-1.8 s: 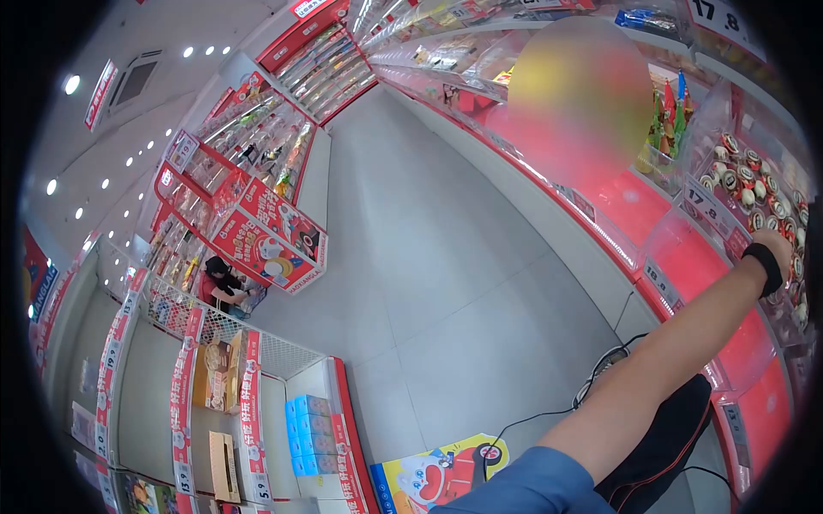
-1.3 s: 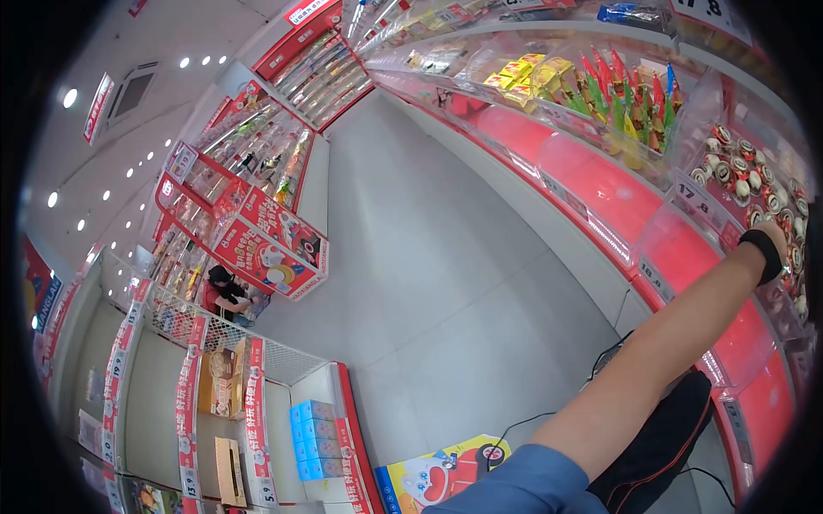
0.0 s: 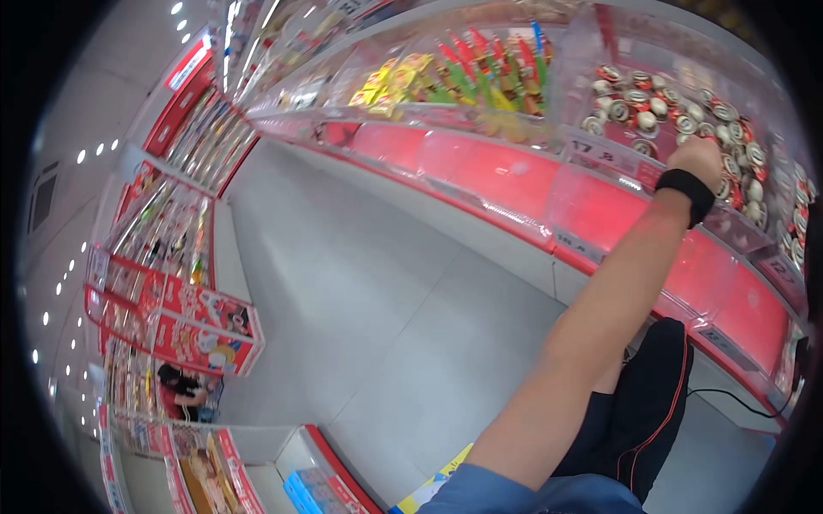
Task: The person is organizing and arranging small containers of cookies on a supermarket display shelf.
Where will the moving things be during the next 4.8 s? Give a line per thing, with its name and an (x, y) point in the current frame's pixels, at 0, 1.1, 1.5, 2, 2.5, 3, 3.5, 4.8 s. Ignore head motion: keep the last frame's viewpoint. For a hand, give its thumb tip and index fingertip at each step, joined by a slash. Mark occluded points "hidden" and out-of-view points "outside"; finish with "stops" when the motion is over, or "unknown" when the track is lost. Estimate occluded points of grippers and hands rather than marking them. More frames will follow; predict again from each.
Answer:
small red cookie cup with printed lid: hidden hidden (752, 240) (773, 246) hidden hidden (794, 153) (794, 153)
small red cookie cup with printed lid: hidden (693, 120) (774, 157) (786, 164) (667, 105) (659, 99) (659, 99) (678, 100)
left hand: (705, 171)/(705, 163) (694, 142)/(694, 117) (789, 186)/(773, 131) unknown

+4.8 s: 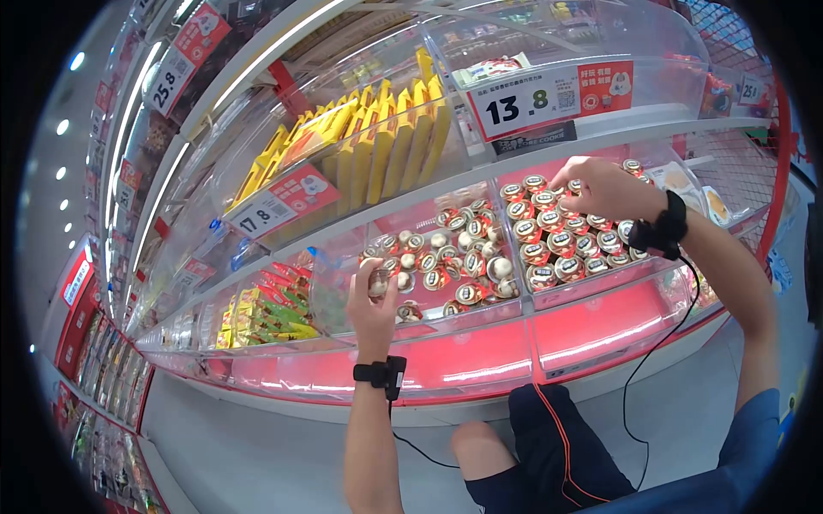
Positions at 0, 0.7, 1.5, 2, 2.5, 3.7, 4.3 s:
small red cookie cup with printed lid: (378, 280) (469, 310) (626, 195) (608, 230) (595, 240) (602, 231) hidden
left hand: (395, 281)/(380, 263) (469, 326)/(493, 311) (445, 277)/(437, 246) (447, 279)/(440, 248) (447, 278)/(439, 251) (449, 281)/(439, 254) (428, 288)/(417, 279)
right hand: (566, 202)/(556, 186) (474, 313)/(453, 303) (620, 189)/(618, 194) (603, 225)/(607, 224) (593, 236)/(599, 238) (594, 248)/(595, 248) (619, 229)/(608, 230)

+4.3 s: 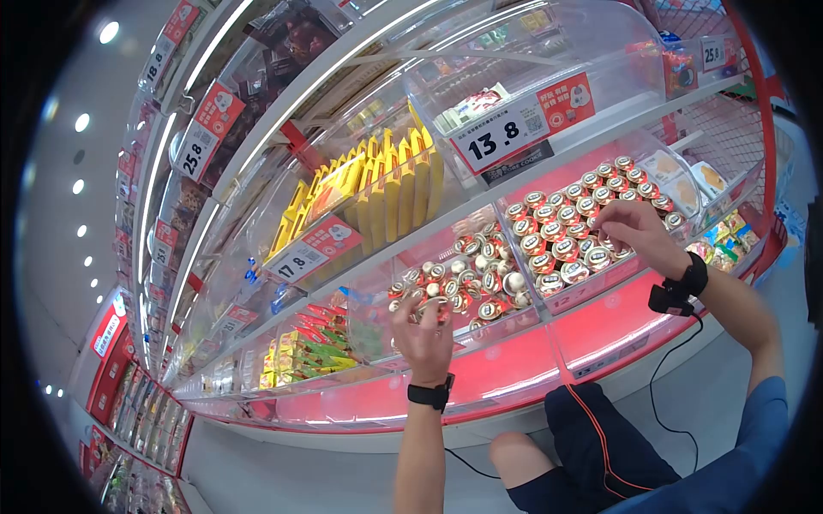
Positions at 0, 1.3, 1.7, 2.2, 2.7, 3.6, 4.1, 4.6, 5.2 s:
left hand: (448, 307)/(435, 299) (509, 309)/(500, 277) (504, 306)/(498, 277) (495, 306)/(487, 279) (502, 298)/(481, 280) (506, 320)/(505, 291) (501, 324)/(490, 299) (499, 308)/(483, 281) (506, 323)/(501, 294)
right hand: (605, 226)/(596, 229) (588, 234)/(588, 235) (585, 237)/(587, 233) (588, 225)/(587, 216) (582, 221)/(578, 210) (589, 222)/(586, 223) stops

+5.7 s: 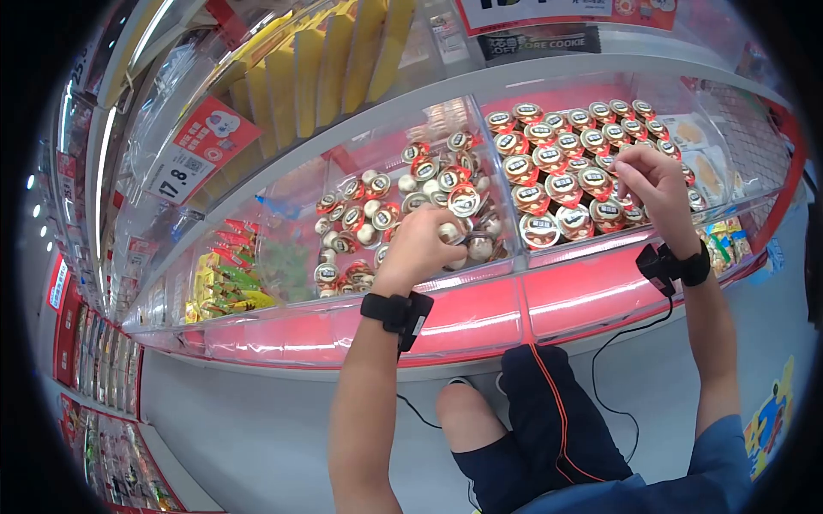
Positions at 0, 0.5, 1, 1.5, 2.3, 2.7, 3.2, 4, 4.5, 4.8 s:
small red cookie cup with printed lid: hidden hidden hidden hidden (427, 201) (419, 192) (419, 308) (581, 185) (584, 139) (583, 146)
small red cookie cup with printed lid: hidden hidden hidden hidden hidden (406, 223) (433, 366) (352, 307) (380, 227) (383, 228)
left hand: (458, 252)/(456, 230) (481, 259)/(477, 204) (474, 274)/(475, 227) (462, 263)/(465, 235) (447, 209)/(442, 197) (449, 223)/(435, 204) (469, 353)/(463, 346) (387, 304)/(368, 287) (396, 231)/(387, 219) (397, 229)/(391, 217)
right hand: (621, 165)/(616, 171) (625, 167)/(617, 171) (623, 169)/(619, 174) (624, 168)/(618, 174) (630, 169)/(626, 174) (631, 169)/(627, 166) (467, 297)/(432, 283) (590, 192)/(576, 167) (584, 136)/(582, 131) (582, 135)/(578, 136)

